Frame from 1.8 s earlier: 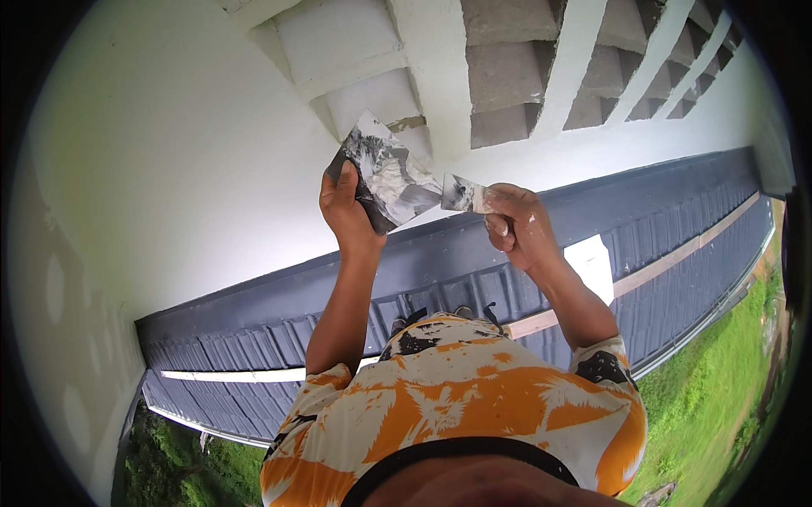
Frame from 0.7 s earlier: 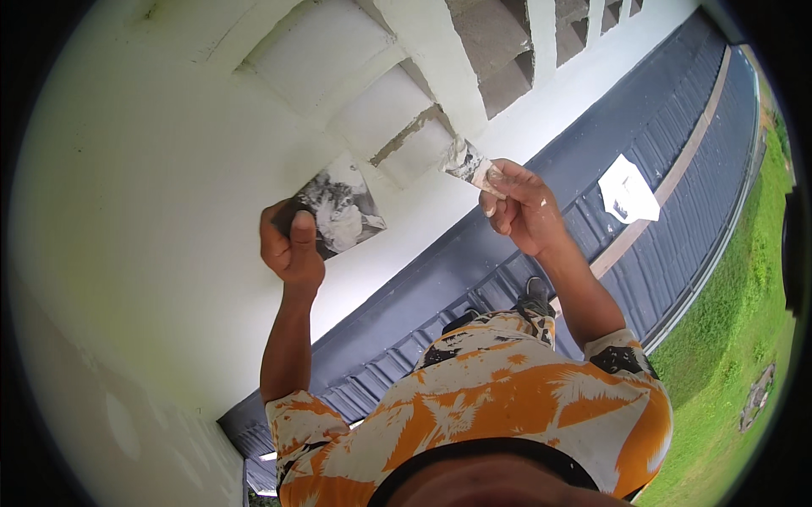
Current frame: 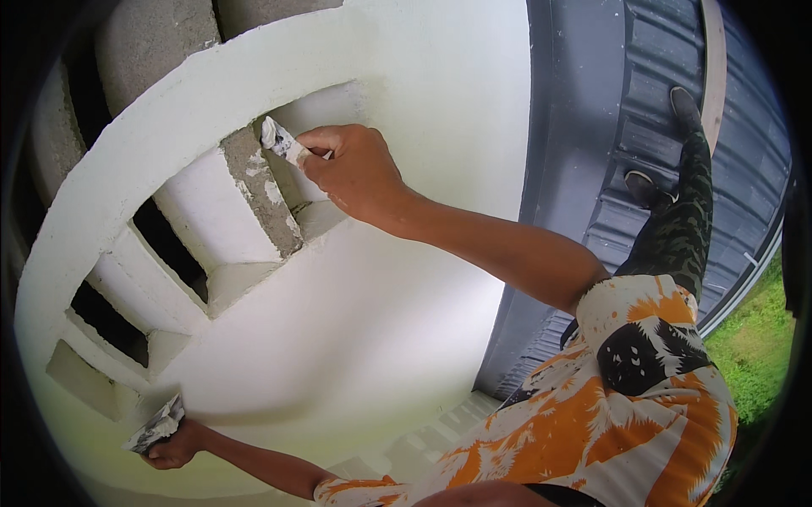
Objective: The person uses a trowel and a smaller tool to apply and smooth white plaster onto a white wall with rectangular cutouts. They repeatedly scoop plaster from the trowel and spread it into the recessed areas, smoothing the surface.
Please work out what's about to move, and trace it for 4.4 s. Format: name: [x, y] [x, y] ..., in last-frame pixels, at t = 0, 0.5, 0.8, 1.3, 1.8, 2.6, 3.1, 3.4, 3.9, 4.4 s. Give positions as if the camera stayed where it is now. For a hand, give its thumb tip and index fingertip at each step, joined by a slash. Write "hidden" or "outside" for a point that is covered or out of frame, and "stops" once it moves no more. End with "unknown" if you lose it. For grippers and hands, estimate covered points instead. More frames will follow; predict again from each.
small putty knife: [287, 144] [278, 156] [268, 188] [286, 189] [280, 169] [273, 205] [283, 225] [285, 233] [277, 177] [254, 169]
right hand: [307, 162]/[307, 170] [311, 167]/[316, 182] [296, 208]/[314, 218] [315, 200]/[309, 198] [313, 193]/[333, 200] [296, 217]/[310, 221] [314, 226]/[330, 229] [315, 234]/[331, 240] [311, 191]/[316, 203] [295, 178]/[293, 192]

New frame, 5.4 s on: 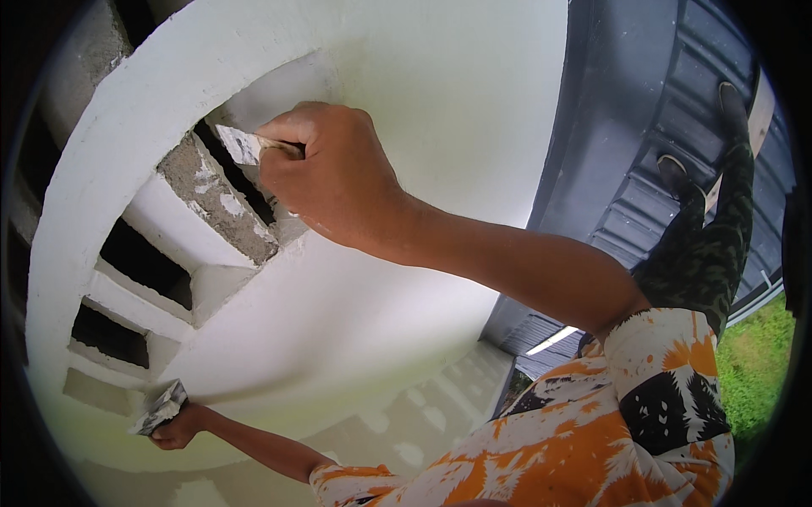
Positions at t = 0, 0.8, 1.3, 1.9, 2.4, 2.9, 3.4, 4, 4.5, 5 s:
small putty knife: [247, 144] [249, 159] [271, 204] [261, 184] [271, 217] [282, 199] [251, 145] [262, 165] [275, 220] [273, 209]
right hand: [285, 156]/[306, 175] [285, 177]/[275, 186] [306, 217]/[294, 208] [293, 205]/[286, 203] [297, 228]/[296, 233] [296, 202]/[316, 212] [293, 159]/[311, 182] [291, 193]/[276, 181] [294, 236]/[281, 216] [298, 220]/[286, 213]

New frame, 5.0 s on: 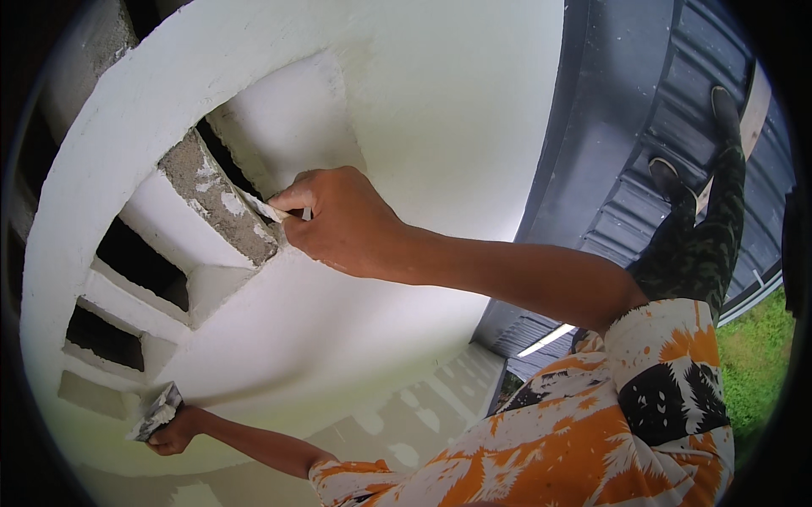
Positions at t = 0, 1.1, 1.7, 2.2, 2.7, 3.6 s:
wide metal plastering trowel: [156, 413] [163, 403] [159, 385] [354, 351] [408, 323] [396, 347]
small putty knife: [270, 212] [292, 198] [455, 198] [587, 243] [372, 416] [413, 415]
left hand: [148, 436]/[143, 432] [155, 433]/[153, 428] [154, 419]/[154, 409] [323, 345]/[323, 332] [374, 329]/[374, 307] [371, 343]/[375, 337]
right hand: [295, 223]/[282, 216] [316, 202]/[307, 198] [476, 205]/[474, 191] [626, 249]/[618, 256] [402, 443]/[365, 432] [431, 441]/[413, 424]

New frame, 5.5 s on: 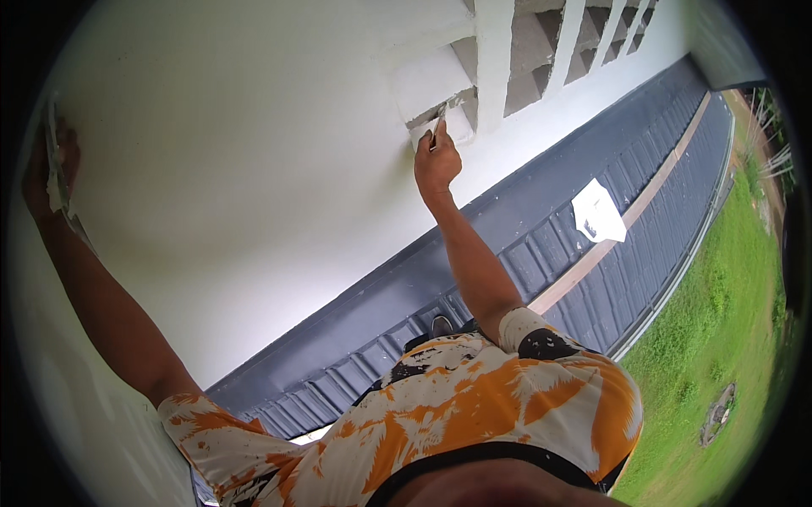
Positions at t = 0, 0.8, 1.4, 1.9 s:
wide metal plastering trowel: [58, 175] [58, 191] [59, 203] [57, 206]
small putty knife: [439, 120] [402, 145] [418, 143] [444, 132]
right hand: [430, 136]/[437, 124] [400, 164]/[406, 150] [423, 156]/[425, 142] [438, 143]/[435, 133]

